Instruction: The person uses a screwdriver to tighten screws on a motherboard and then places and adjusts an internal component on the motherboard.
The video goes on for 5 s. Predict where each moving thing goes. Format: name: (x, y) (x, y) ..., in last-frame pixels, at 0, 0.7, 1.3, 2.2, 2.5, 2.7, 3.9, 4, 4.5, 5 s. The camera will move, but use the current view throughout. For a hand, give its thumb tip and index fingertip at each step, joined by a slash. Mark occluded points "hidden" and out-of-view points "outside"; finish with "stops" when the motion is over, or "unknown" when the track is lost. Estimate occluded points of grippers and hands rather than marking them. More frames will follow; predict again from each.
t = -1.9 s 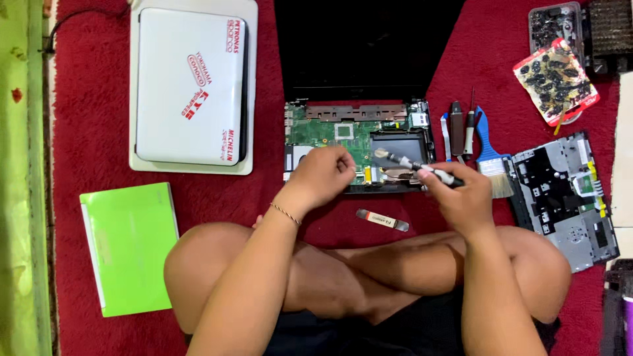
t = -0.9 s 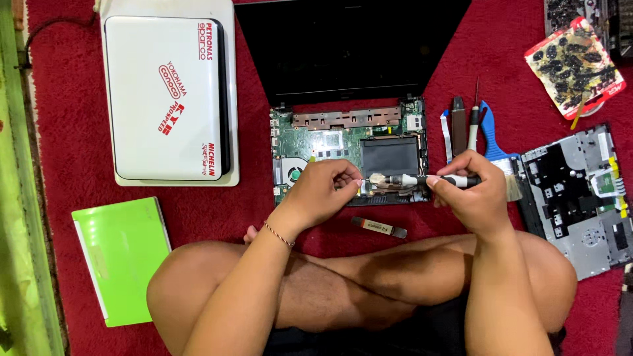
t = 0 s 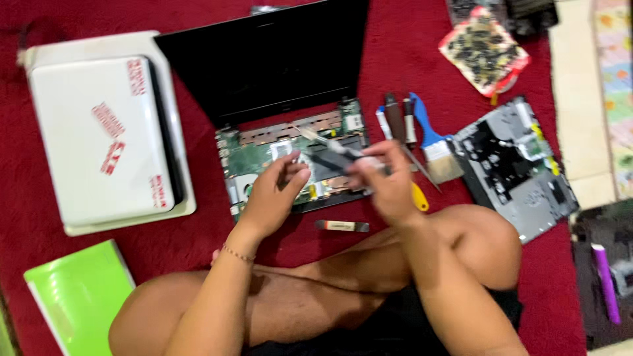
black and white screwdriver: (342, 150) (293, 273) (287, 272) stops
small circuit board with white ribbon cable: (387, 130) (387, 130) (390, 140) (340, 176) (342, 189) (343, 191) (349, 185) stops
left hand: (310, 176)/(295, 152) (240, 194)/(241, 192) (302, 200)/(301, 177) (307, 196)/(305, 179) (310, 203)/(311, 187) (313, 207)/(314, 200) (315, 203)/(316, 194) (315, 205)/(317, 194) (319, 212)/(324, 196) (322, 215)/(330, 188)
right hand: (361, 160)/(363, 154) (317, 239)/(317, 231) (379, 182)/(378, 174) (358, 181)/(359, 169) (362, 195)/(355, 175) (366, 192)/(357, 163) (367, 194)/(361, 162) (369, 192)/(364, 168) (367, 190)/(370, 165) (371, 189)/(366, 167)

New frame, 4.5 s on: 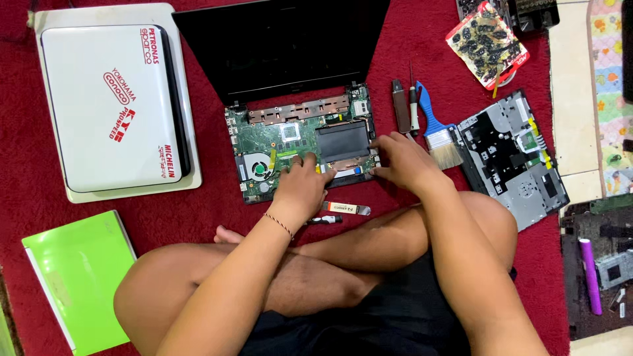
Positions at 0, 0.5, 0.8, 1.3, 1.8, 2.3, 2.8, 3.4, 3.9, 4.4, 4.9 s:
small circuit board with white ribbon cable: (353, 172) (354, 170) (355, 170) (355, 170) (353, 171) (356, 169) (368, 167) stops
left hand: (325, 192)/(330, 177) (328, 195)/(337, 169) (332, 192)/(339, 173) (332, 194)/(335, 176) (331, 192)/(333, 171) (343, 180)/(346, 163) (362, 169)/(362, 161) (364, 167)/(360, 163) (363, 163)/(358, 164) (365, 164)/(359, 164) (365, 167)/(359, 157)
right hand: (372, 173)/(376, 149) (376, 172)/(372, 152) (375, 173)/(372, 146) (375, 172)/(375, 151) (377, 174)/(382, 147) (371, 173)/(377, 149) (374, 170)/(376, 161) (376, 164)/(374, 159) stops

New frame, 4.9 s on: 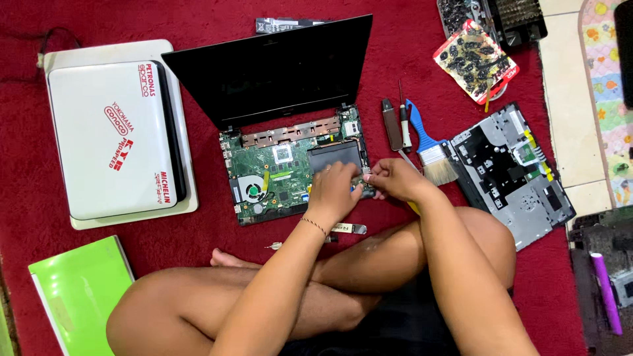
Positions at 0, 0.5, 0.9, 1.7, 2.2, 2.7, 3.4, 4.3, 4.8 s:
black and white screwdriver: (329, 239) (329, 239) (329, 239) (329, 239) (329, 239) (329, 239) (329, 239) (304, 235) (349, 193)
small circuit board with white ribbon cable: (364, 184) (364, 184) (362, 185) (361, 185) (362, 190) (359, 193) (342, 190) (334, 197) (334, 197)
left hand: (360, 187)/(354, 178) (358, 188)/(357, 183) (358, 189)/(356, 181) (344, 192)/(346, 191) (353, 197)/(361, 192) (356, 198)/(361, 193) (261, 224)/(257, 221) (277, 198)/(279, 195) (280, 180)/(291, 170)
right hand: (370, 179)/(369, 179) (368, 179)/(370, 178) (368, 178)/(369, 178) (362, 181)/(371, 183) (367, 181)/(371, 182) (368, 181)/(373, 180) (369, 181)/(370, 174) (324, 247)/(321, 234) (364, 206)/(358, 193)

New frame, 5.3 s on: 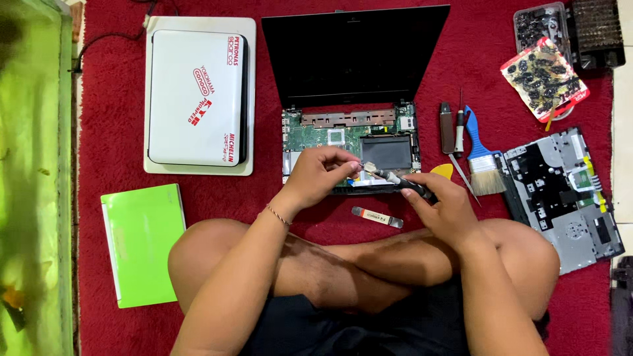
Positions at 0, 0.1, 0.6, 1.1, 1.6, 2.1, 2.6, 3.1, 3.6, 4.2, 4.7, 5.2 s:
black and white screwdriver: (397, 180) (398, 179) (475, 163) (452, 172) (442, 171) (437, 169) (428, 165) (422, 165) (415, 168) (418, 165) (425, 164) (424, 164)
left hand: (355, 165)/(359, 158) (356, 166)/(360, 160) (411, 222)/(419, 196) (412, 207)/(411, 188) (413, 207)/(413, 190) (412, 211)/(415, 190) (412, 213)/(412, 198) (413, 221)/(413, 201) (415, 214)/(413, 204) (417, 214)/(413, 205) (416, 219)/(412, 205) (415, 221)/(413, 206)
right hand: (408, 190)/(405, 178) (409, 189)/(406, 176) (482, 180)/(489, 159) (454, 178)/(460, 172) (446, 177)/(452, 172) (442, 176)/(447, 169) (425, 174)/(435, 158) (424, 171)/(440, 154) (425, 168)/(441, 162) (419, 168)/(439, 156) (426, 167)/(443, 153) (418, 166)/(439, 152)

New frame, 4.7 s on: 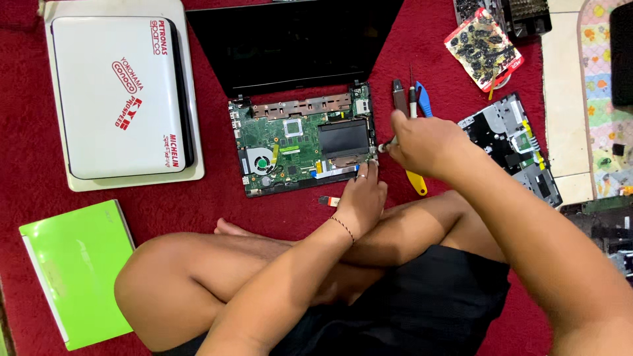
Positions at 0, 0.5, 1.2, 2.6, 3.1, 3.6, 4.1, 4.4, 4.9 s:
black and white screwdriver: (387, 146) (386, 146) (384, 148) (388, 151) (412, 145) (394, 137) stops
small circuit board with white ribbon cable: (344, 170) (345, 170) (345, 170) (345, 169) (347, 169) (355, 170) (326, 174) stops
left hand: (383, 200)/(378, 188) (382, 203)/(378, 189) (381, 199)/(377, 187) (384, 199)/(380, 191) (395, 203)/(380, 185) (347, 212)/(345, 198) (304, 173)/(304, 170) (310, 173)/(308, 169) (309, 174)/(309, 170)
right hand: (387, 149)/(402, 132) (380, 149)/(398, 132) (391, 151)/(394, 140) (388, 156)/(395, 147) (411, 157)/(411, 135) (384, 166)/(387, 138) (325, 179)/(327, 171) stops

